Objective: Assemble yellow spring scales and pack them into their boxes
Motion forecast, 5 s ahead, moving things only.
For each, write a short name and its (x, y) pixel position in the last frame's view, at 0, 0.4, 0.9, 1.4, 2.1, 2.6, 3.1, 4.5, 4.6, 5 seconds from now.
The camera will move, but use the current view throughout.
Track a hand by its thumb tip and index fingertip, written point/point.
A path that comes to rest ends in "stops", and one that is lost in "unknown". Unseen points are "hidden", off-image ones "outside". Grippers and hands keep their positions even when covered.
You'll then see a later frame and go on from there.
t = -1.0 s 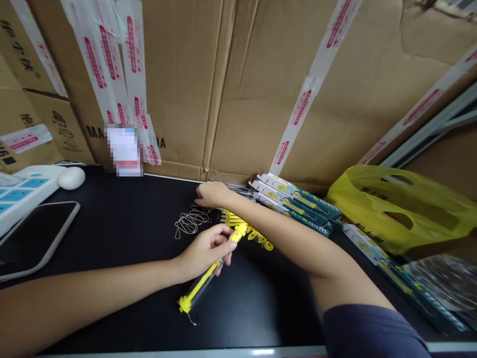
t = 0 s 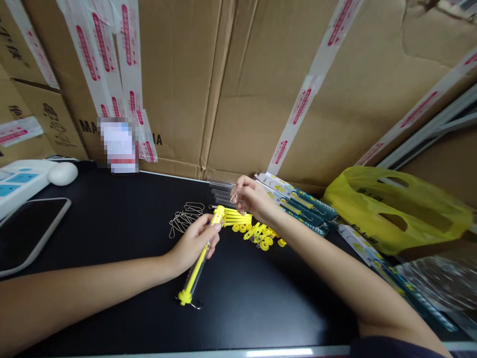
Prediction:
yellow spring scale: (203, 255) (205, 257) (206, 266) (205, 267) (206, 265) (206, 266) (206, 266) (206, 272) stops
metal hanging ring: hidden hidden hidden hidden hidden hidden (197, 203) (236, 239) stops
metal wire hook: (195, 305) (198, 308) (195, 321) (194, 321) (195, 321) (195, 322) (194, 322) (192, 329) (189, 330) (183, 330)
metal wire hook: (234, 197) (232, 226) (189, 205) hidden hidden hidden hidden hidden hidden hidden
left hand: (224, 223)/(220, 227) (230, 230)/(225, 232) (232, 237)/(227, 240) (234, 238)/(227, 241) (233, 237)/(226, 240) (234, 238)/(227, 240) (233, 238)/(227, 242) (231, 237)/(227, 249) (231, 239)/(226, 251) (234, 239)/(225, 252)
right hand: (233, 190)/(240, 189) (232, 225)/(239, 222) (193, 201)/(187, 204) (198, 206)/(197, 205) (196, 208)/(195, 206) (192, 203)/(190, 205) (198, 202)/(195, 205) (238, 234)/(235, 237) stops

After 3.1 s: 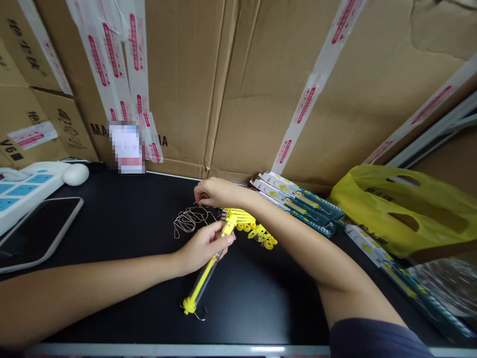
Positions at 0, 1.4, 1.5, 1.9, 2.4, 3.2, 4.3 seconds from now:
yellow spring scale: (211, 263) (211, 269) (210, 268) (208, 270) (210, 262) (202, 257) (202, 248)
metal hanging ring: (201, 202) (240, 237) (241, 237) (241, 239) (247, 219) (240, 213) (238, 211)
metal wire hook: (200, 315) (198, 322) (195, 323) (189, 323) (197, 317) hidden (158, 278)
left hand: (237, 235)/(231, 239) (235, 235)/(231, 246) (235, 236)/(230, 249) (238, 236)/(229, 249) (232, 223)/(229, 242) (225, 215)/(226, 239) (225, 216)/(222, 236)
right hand: (202, 201)/(199, 204) (242, 232)/(239, 235) (242, 232)/(239, 234) (240, 232)/(238, 234) (235, 226)/(244, 220) (231, 223)/(237, 227) (232, 221)/(235, 225)

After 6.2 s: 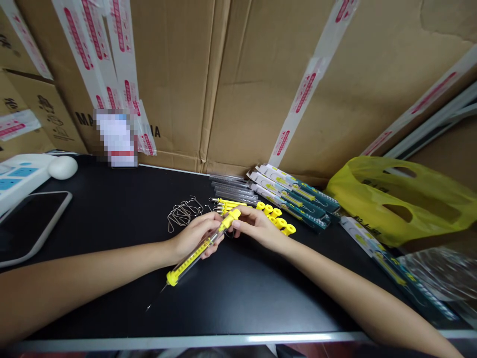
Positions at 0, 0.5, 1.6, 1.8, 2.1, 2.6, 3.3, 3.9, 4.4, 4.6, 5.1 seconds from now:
yellow spring scale: (204, 247) (235, 219) (259, 207) (262, 203) (254, 210) (257, 206) (253, 211) (223, 233) (216, 231) (215, 231) (213, 209)
white and teal product box: hidden hidden hidden hidden hidden hidden hidden (305, 187) (302, 188) (304, 187) (268, 247)
metal wire hook: (156, 297) (200, 265) (233, 258) (233, 257) (233, 252) (234, 253) (231, 245) (209, 273) (204, 272) (201, 272) hidden
left hand: (223, 223)/(222, 229) (234, 231)/(231, 230) (235, 262)/(226, 281) (236, 264)/(225, 283) (236, 258)/(227, 277) (237, 260)/(226, 279) (234, 236)/(226, 259) (233, 234)/(233, 225) (227, 223)/(229, 226) (225, 224)/(228, 222) (219, 209)/(219, 212)
right hand: (230, 224)/(228, 225) (254, 194)/(247, 193) (277, 173)/(267, 173) (280, 171)/(271, 172) (269, 178)/(259, 179) (272, 176)/(264, 177) (269, 180)/(261, 180) (243, 206)/(238, 204) (283, 179)/(287, 171) (284, 179)/(287, 174) (260, 256)/(254, 242)

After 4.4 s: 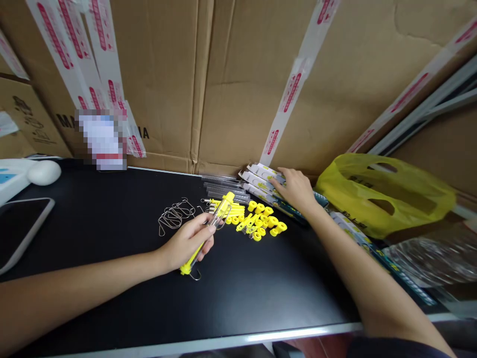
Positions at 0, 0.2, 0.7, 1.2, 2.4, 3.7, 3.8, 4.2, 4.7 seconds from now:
yellow spring scale: (207, 233) (206, 233) (202, 211) (198, 229) (209, 249) (197, 250) (196, 251) (199, 262) (213, 253)
white and teal product box: (292, 186) (293, 185) (258, 247) (263, 247) (274, 262) (282, 254) (282, 255) (276, 263) (279, 258)
left hand: (217, 225)/(220, 227) (215, 225)/(220, 223) (208, 211)/(209, 214) (215, 234)/(207, 232) (225, 260)/(218, 249) (214, 262)/(209, 256) (213, 263)/(209, 257) (216, 271)/(226, 255) (218, 260)/(226, 243)
right hand: (273, 178)/(278, 170) (274, 178)/(277, 172) (251, 256)/(245, 242) (249, 254)/(240, 234) (227, 266)/(238, 254) (239, 263)/(233, 246) (237, 264)/(231, 246) (229, 277)/(230, 261) (233, 267)/(232, 254)

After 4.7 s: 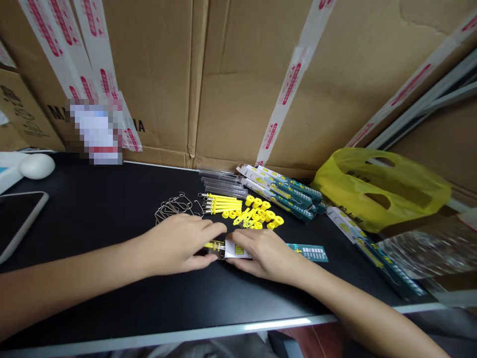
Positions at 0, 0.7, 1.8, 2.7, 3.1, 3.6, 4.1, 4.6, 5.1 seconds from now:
yellow spring scale: (209, 246) (229, 224) (220, 251) (224, 243) (226, 239) (230, 238) (232, 237) hidden hidden
white and teal product box: (274, 251) (283, 238) (272, 255) (270, 259) (272, 246) (274, 245) (274, 243) (273, 249) (270, 253)
metal wire hook: hidden hidden hidden (211, 268) (218, 254) (214, 250) (222, 233) (224, 239) hidden
left hand: (214, 253)/(222, 236) (195, 217)/(195, 214) (220, 255)/(216, 255) (222, 262)/(216, 264) (221, 276)/(216, 254) (215, 257)/(214, 250) (217, 229)/(212, 236) (221, 234)/(215, 242) (224, 247)/(220, 257)
right hand: (229, 260)/(228, 247) (241, 241)/(238, 225) (226, 271)/(222, 237) (226, 285)/(226, 257) (232, 256)/(234, 236) (234, 255)/(234, 234) (236, 256)/(235, 234) (233, 261)/(232, 237) (228, 268)/(228, 241)

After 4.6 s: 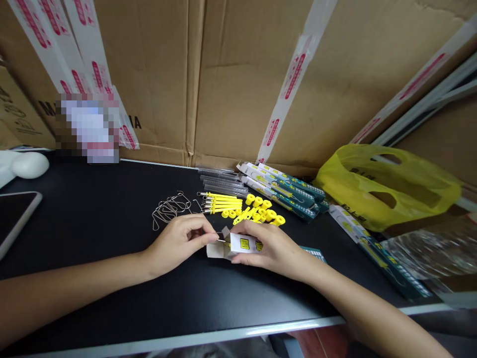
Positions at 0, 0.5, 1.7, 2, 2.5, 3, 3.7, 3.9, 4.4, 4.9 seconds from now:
white and teal product box: (274, 252) (271, 256) (253, 235) (251, 240) (254, 235) (256, 238) (252, 238) (251, 236) (249, 236) (248, 239)
left hand: (219, 236)/(214, 244) (223, 250)/(219, 260) (207, 216)/(209, 203) (209, 224)/(209, 212) (205, 222)/(212, 215) (196, 232)/(213, 214) (208, 228)/(202, 214) (210, 225)/(192, 224) (211, 224)/(205, 213) (208, 218)/(194, 218)
right hand: (232, 264)/(232, 239) (227, 271)/(227, 243) (237, 244)/(234, 223) (235, 249)/(231, 231) (237, 242)/(235, 221) (240, 246)/(235, 226) (240, 248)/(234, 229) (238, 245)/(233, 226) stops

